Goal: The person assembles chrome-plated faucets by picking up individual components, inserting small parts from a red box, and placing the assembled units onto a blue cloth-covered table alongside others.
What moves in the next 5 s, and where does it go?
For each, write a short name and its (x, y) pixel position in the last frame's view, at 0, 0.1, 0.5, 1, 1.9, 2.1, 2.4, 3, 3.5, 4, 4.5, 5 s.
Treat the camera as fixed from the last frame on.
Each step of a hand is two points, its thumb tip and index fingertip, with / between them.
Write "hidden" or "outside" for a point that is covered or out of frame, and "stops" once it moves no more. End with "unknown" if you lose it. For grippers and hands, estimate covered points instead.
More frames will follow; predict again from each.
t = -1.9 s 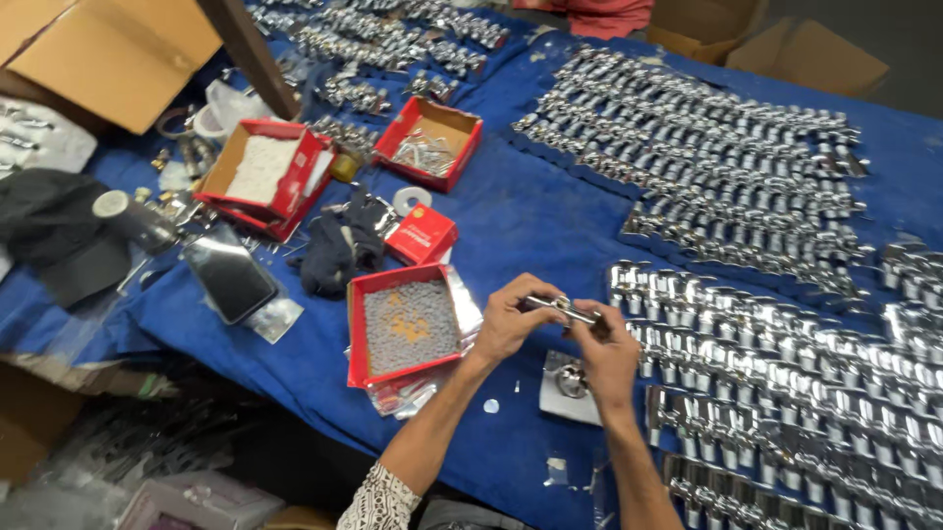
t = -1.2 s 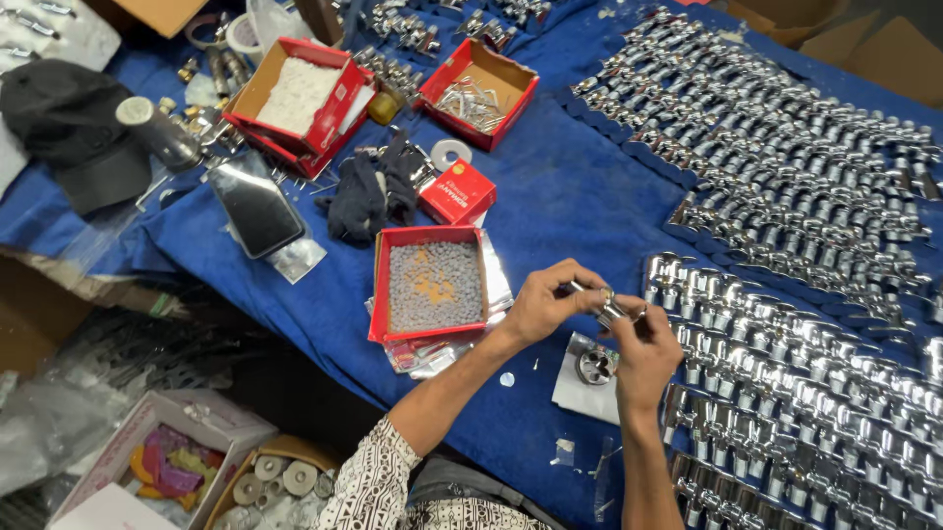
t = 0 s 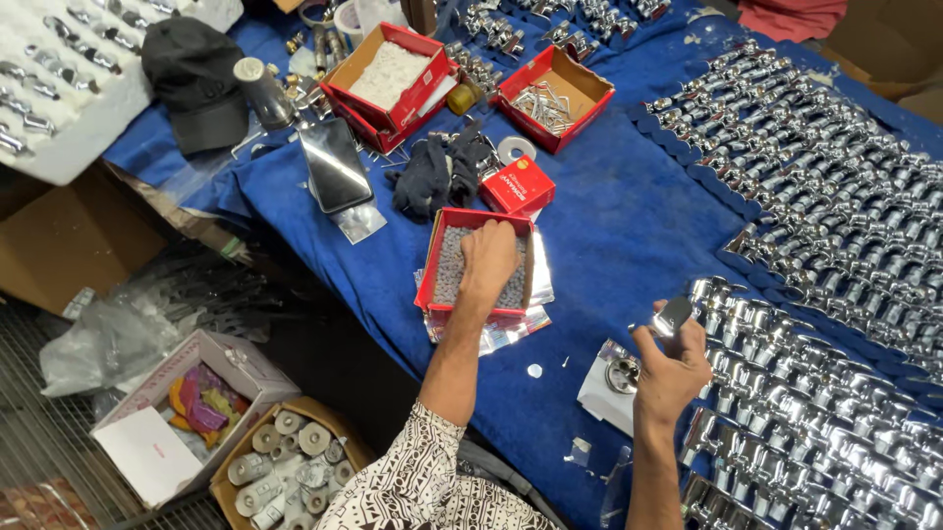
chrome faucet with oval handle: (667, 324) (668, 322) (660, 320) (583, 308) (696, 338) (754, 311) (791, 315) (793, 324) (790, 338) (776, 327) (915, 380) (871, 381)
left hand: (512, 251)/(506, 238) (511, 248)/(506, 238) (511, 231)/(513, 220) (529, 209)/(528, 197) (671, 237)/(690, 225) (728, 278)/(751, 255) (761, 324)/(785, 308) (758, 331)/(786, 317) (757, 349)/(803, 324) (751, 339)/(801, 274) (421, 200)/(409, 172) (420, 242)/(414, 234)
right hand: (638, 325)/(659, 305) (640, 325)/(658, 304) (634, 323)/(648, 303) (575, 370)/(588, 299) (696, 329)/(692, 317) (721, 315)/(741, 298) (730, 316)/(778, 294) (736, 327)/(797, 303) (723, 344)/(795, 322) (733, 338)/(782, 314) (841, 385)/(897, 355) (822, 375)/(875, 355)

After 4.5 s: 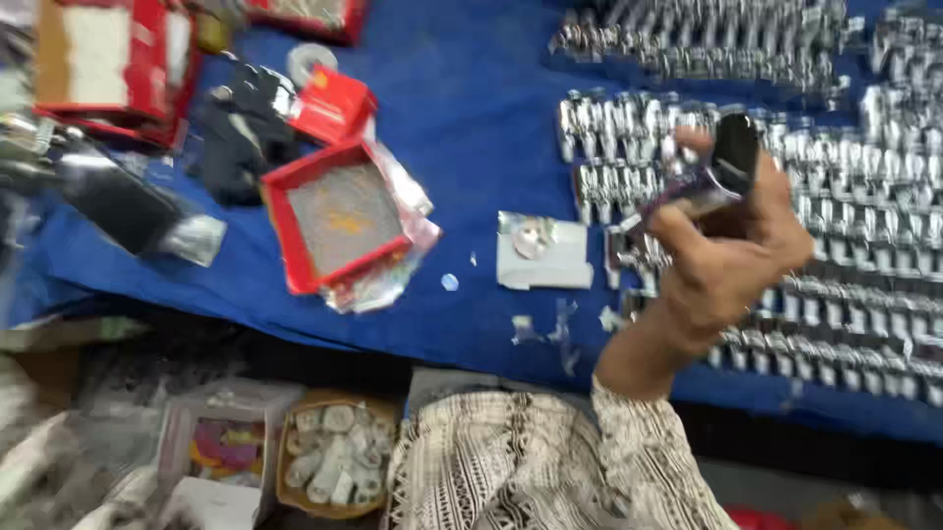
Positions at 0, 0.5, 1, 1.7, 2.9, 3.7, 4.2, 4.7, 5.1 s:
chrome faucet with oval handle: (712, 180) (681, 200) (709, 194) (763, 198) (541, 194) (567, 232) (569, 237) stops
left hand: (231, 248)/(195, 230) (279, 277)/(268, 272) (477, 240)/(476, 242) (489, 252)/(485, 250) (519, 218)/(537, 220) (557, 270)/(565, 260) (564, 275)/(567, 259) stops
right hand: (660, 218)/(687, 164) (644, 216)/(673, 174) (675, 217)/(709, 162) (719, 213)/(772, 171) (536, 195)/(532, 181) (577, 232)/(559, 214) (581, 234)/(562, 216) (584, 238)/(565, 225) (596, 245)/(565, 223)

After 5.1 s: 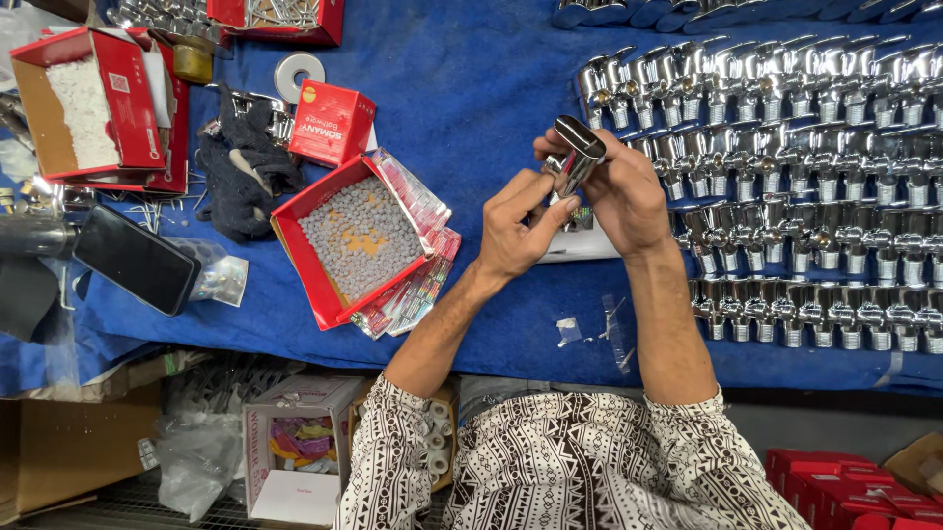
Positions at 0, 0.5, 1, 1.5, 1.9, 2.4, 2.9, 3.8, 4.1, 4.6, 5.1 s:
chrome faucet with oval handle: (573, 159) (556, 146) (553, 163) (535, 133) (556, 130) (568, 119) (550, 152) (558, 152) (555, 150) (524, 147) (537, 136)
left hand: (572, 202)/(566, 175) (548, 181)/(538, 145) (521, 176)/(522, 149) (499, 147)/(519, 143) (345, 212)/(335, 197) (421, 197)/(419, 184) (542, 183)/(554, 177) (546, 173)/(560, 180) (545, 172)/(555, 181) (517, 149)/(535, 150) (513, 160)/(555, 160)
right hand: (604, 158)/(563, 133) (585, 145)/(563, 113) (565, 140)/(559, 139) (522, 169)/(523, 123) (542, 138)/(544, 119) (554, 136)/(558, 108) (556, 163)/(550, 140) (583, 191)/(587, 190) (597, 190)/(601, 189) (569, 224)/(601, 176) (588, 117)/(642, 53)

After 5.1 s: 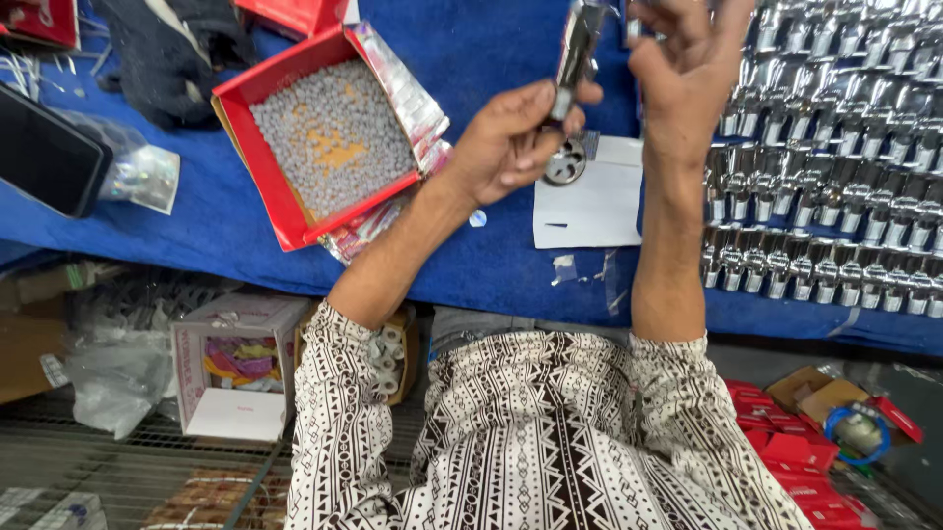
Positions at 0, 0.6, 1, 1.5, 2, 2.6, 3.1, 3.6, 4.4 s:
chrome faucet with oval handle: (576, 56) (608, 77) (614, 83) (554, 37) (545, 40) (544, 43) (545, 38) (540, 39) (578, 76)
small holographic sticker: hidden (642, 45) (644, 45) (599, 31) (542, 59) (545, 57) (544, 52) (539, 54) hidden
left hand: (541, 85)/(591, 92) (554, 103)/(598, 118) (562, 111)/(591, 116) (534, 89)/(534, 79) (531, 92)/(533, 78) (534, 94)/(535, 78) (529, 90)/(539, 83) (525, 92)/(533, 84) (548, 112)/(555, 77)
right hand: (642, 39)/outside (645, 46)/outside (651, 43)/outside (654, 67)/(620, 46) (587, 95)/(562, 66) (583, 96)/(567, 61) (585, 102)/(577, 49) (583, 97)/(571, 55) (575, 120)/(616, 110)

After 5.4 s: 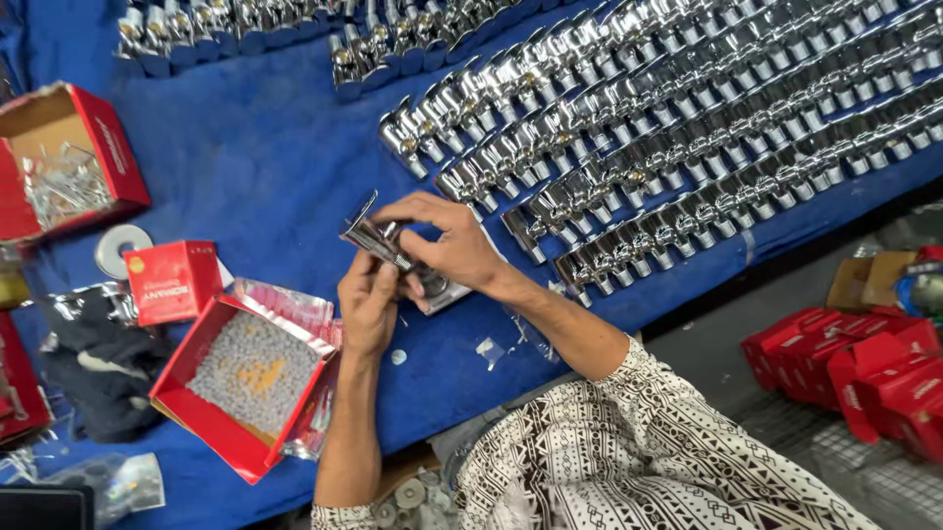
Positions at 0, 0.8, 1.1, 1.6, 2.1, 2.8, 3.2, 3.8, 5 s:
chrome faucet with oval handle: (379, 241) (383, 216) (389, 168) (388, 189) stops
chrome faucet with oval handle: (345, 68) hidden hidden (353, 83) (325, 248) (389, 276) (391, 275) (414, 304) (410, 288)
left hand: (390, 266)/(400, 243) (383, 243)/(381, 233) (382, 241)/(381, 233) (387, 237)/(388, 228) (366, 255)/(342, 216) (388, 265)/(379, 246) (339, 268)/(352, 249) (229, 327)/(225, 322) unknown
right hand: (400, 236)/(382, 216) (393, 228)/(392, 211) (396, 182)/(397, 167) (373, 72)/(361, 59) (376, 209)/(354, 196) (397, 239)/(394, 237) (395, 307)/(377, 263) (400, 314)/(390, 281) (390, 308)/(384, 273)

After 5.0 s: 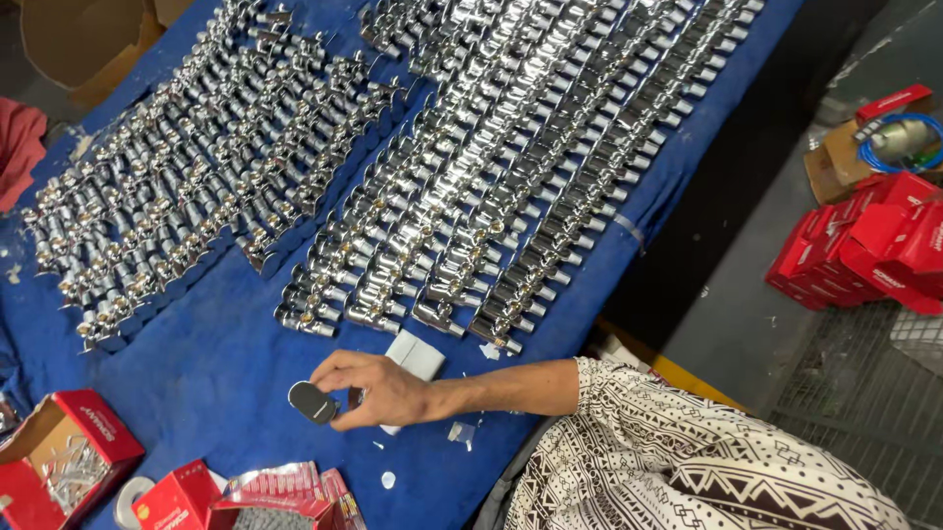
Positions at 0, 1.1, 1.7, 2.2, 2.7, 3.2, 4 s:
chrome faucet with oval handle: (317, 402) (331, 373) (348, 360) (334, 379) (337, 380) (334, 388) (360, 356)
right hand: (336, 425)/(317, 397) (350, 402)/(331, 368) (351, 386)/(339, 357) (352, 399)/(336, 370) (355, 400)/(339, 373) (345, 410)/(334, 383) (356, 367)/(338, 351)

